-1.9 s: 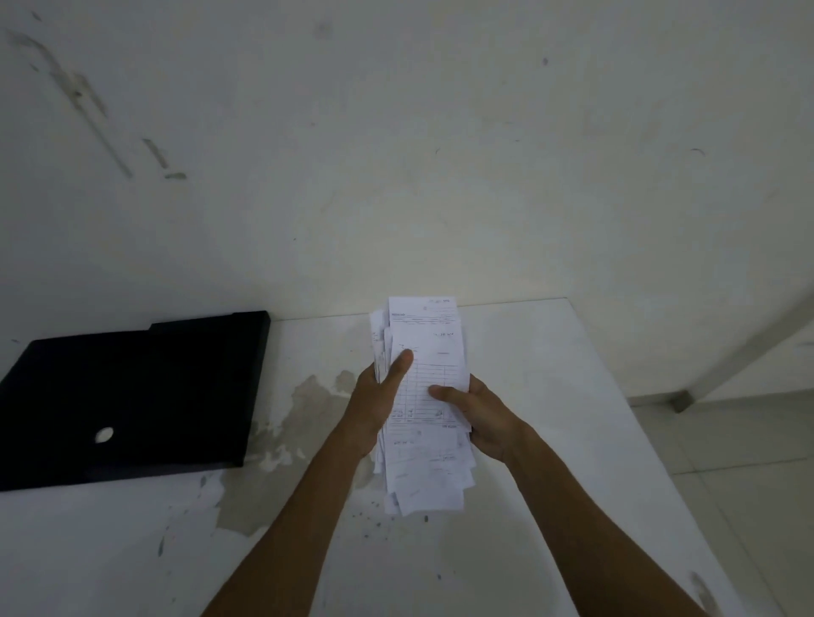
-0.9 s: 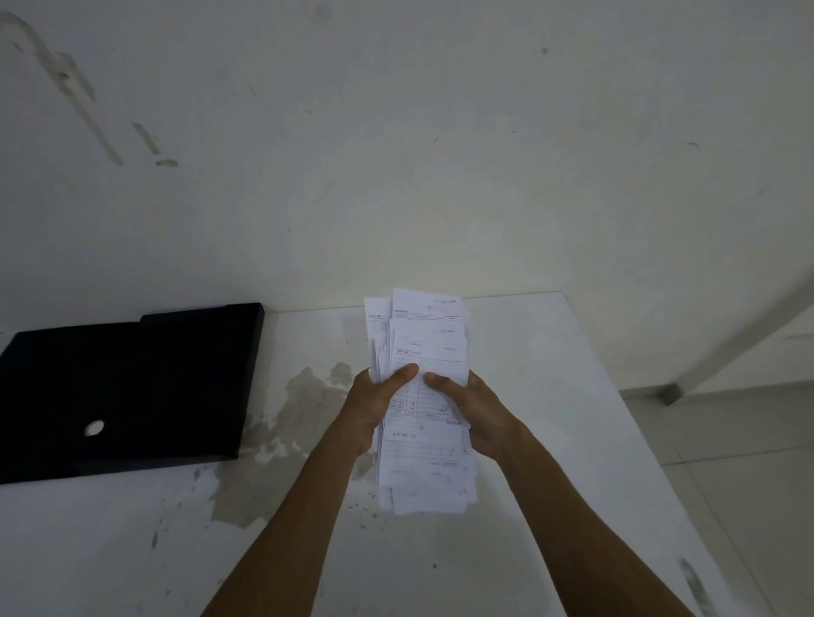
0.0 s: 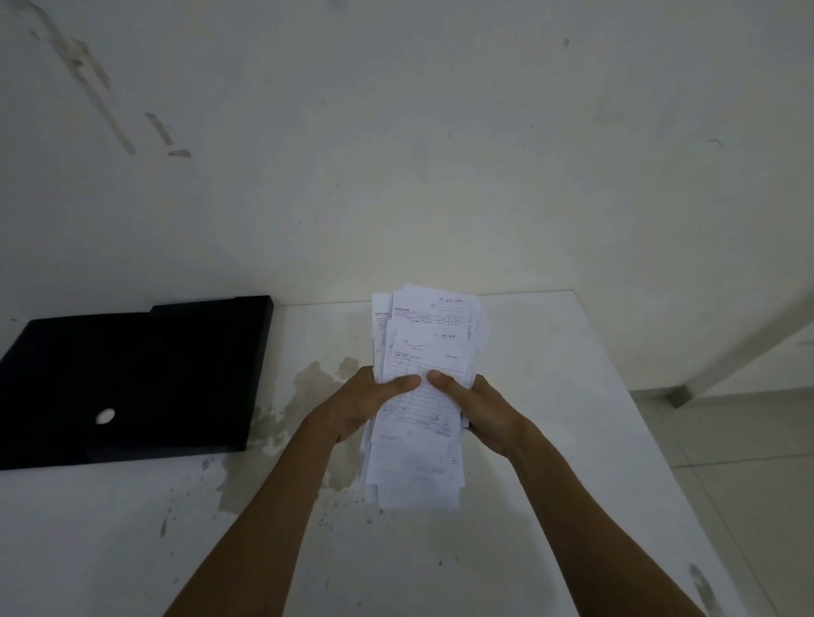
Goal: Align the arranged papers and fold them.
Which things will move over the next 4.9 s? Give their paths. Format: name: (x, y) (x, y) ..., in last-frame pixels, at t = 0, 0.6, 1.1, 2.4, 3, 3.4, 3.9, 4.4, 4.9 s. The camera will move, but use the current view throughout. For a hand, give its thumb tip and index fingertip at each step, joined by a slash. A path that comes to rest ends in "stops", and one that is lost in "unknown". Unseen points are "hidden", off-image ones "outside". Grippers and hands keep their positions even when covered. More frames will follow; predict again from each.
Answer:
stack of white paper receipts: (421, 399) (420, 397) (420, 400) (408, 420) (408, 421) (408, 416) (412, 418) (413, 425) (405, 406)
left hand: (422, 377)/(424, 362) (403, 406)/(399, 383) (401, 409)/(399, 391) (393, 435)/(378, 405) (392, 431)/(376, 398) (392, 424)/(374, 391) (393, 432)/(384, 406) (395, 432)/(394, 409) (389, 427)/(383, 396)
right hand: (429, 371)/(420, 362) (418, 407)/(421, 381) (423, 411)/(424, 392) (412, 433)/(419, 398) (415, 427)/(425, 390) (411, 423)/(428, 384) (423, 429)/(430, 400) (431, 429)/(433, 400) (428, 420)/(428, 389)

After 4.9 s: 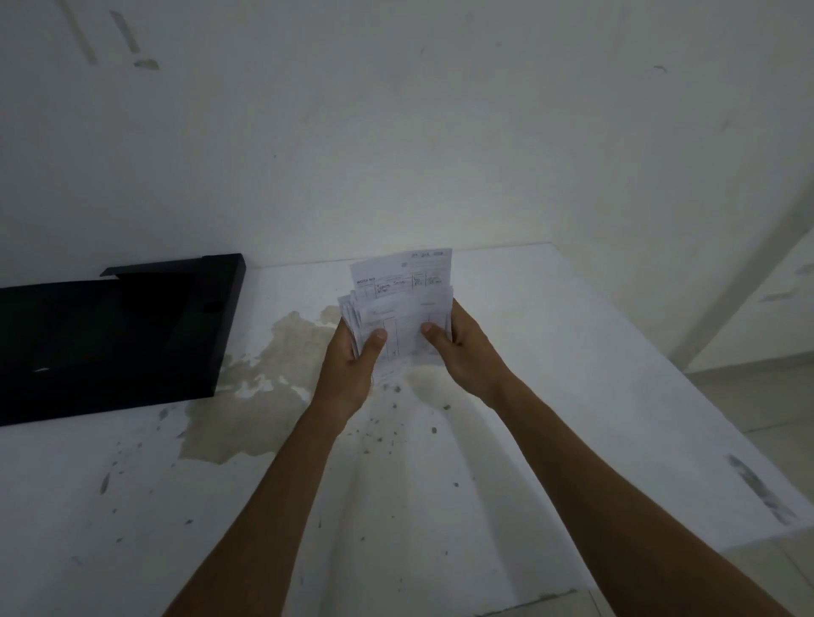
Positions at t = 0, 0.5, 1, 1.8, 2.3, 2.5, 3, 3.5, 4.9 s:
stack of white paper receipts: (399, 310) (397, 335) (409, 362) (398, 360) (401, 361) (401, 363) (399, 362) (399, 361) (389, 379)
left hand: (384, 330)/(374, 304) (364, 329)/(329, 297) (388, 353)/(362, 344) (365, 356)/(359, 348) (391, 362)/(366, 343) (387, 365)/(356, 340) (365, 364)/(363, 351) (363, 370)/(360, 361) (346, 350)/(347, 347)
right hand: (426, 322)/(423, 295) (432, 318)/(424, 309) (416, 342)/(412, 324) (437, 349)/(437, 340) (427, 353)/(429, 332) (431, 354)/(433, 331) (432, 352)/(429, 338) (427, 362)/(430, 362) (421, 372)/(415, 369)

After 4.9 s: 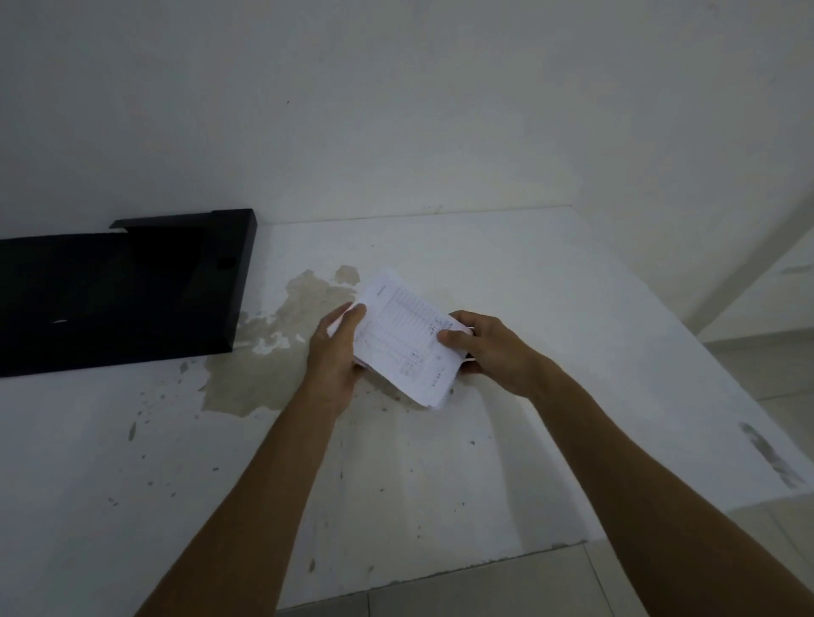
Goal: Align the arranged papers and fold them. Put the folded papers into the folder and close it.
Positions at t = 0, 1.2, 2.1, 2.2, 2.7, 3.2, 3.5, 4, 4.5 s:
stack of white paper receipts: (407, 340) (344, 275) (172, 269) (155, 268) (139, 273) (182, 278) stops
left hand: (366, 309)/(365, 307) (296, 247)/(302, 274) (115, 238)/(140, 245) (97, 238)/(121, 246) (95, 252)/(114, 260) (144, 251)/(163, 271) (143, 264)/(162, 270) (154, 265)/(170, 266) (149, 266)/(167, 265)
right hand: (440, 333)/(433, 330) (365, 242)/(359, 240) (183, 230)/(194, 230) (168, 232)/(183, 233) (217, 259)/(254, 251) (227, 268)/(252, 253) (225, 264)/(246, 254) (222, 263)/(237, 253) (219, 269)/(248, 255)

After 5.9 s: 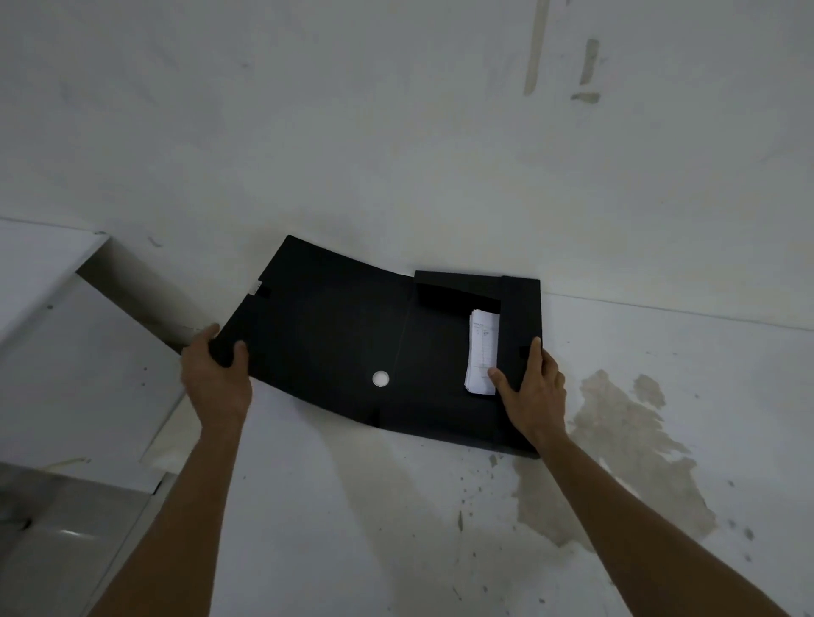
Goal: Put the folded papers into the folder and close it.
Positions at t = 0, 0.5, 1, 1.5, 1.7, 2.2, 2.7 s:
black plastic box folder: (397, 352) (454, 352) (477, 354) (467, 357) stops
left hand: (246, 342)/(220, 328) (391, 342)/(382, 321) (543, 422)/(492, 367) (517, 415)/(478, 368) (514, 413)/(473, 361) (512, 415)/(473, 365) (491, 399)/(464, 355)
right hand: (493, 370)/(540, 341) (511, 368)/(541, 348) (547, 356)/(519, 367) (539, 364)/(540, 343) (537, 359)/(539, 342) (537, 346)/(543, 350) (538, 344)/(541, 355)

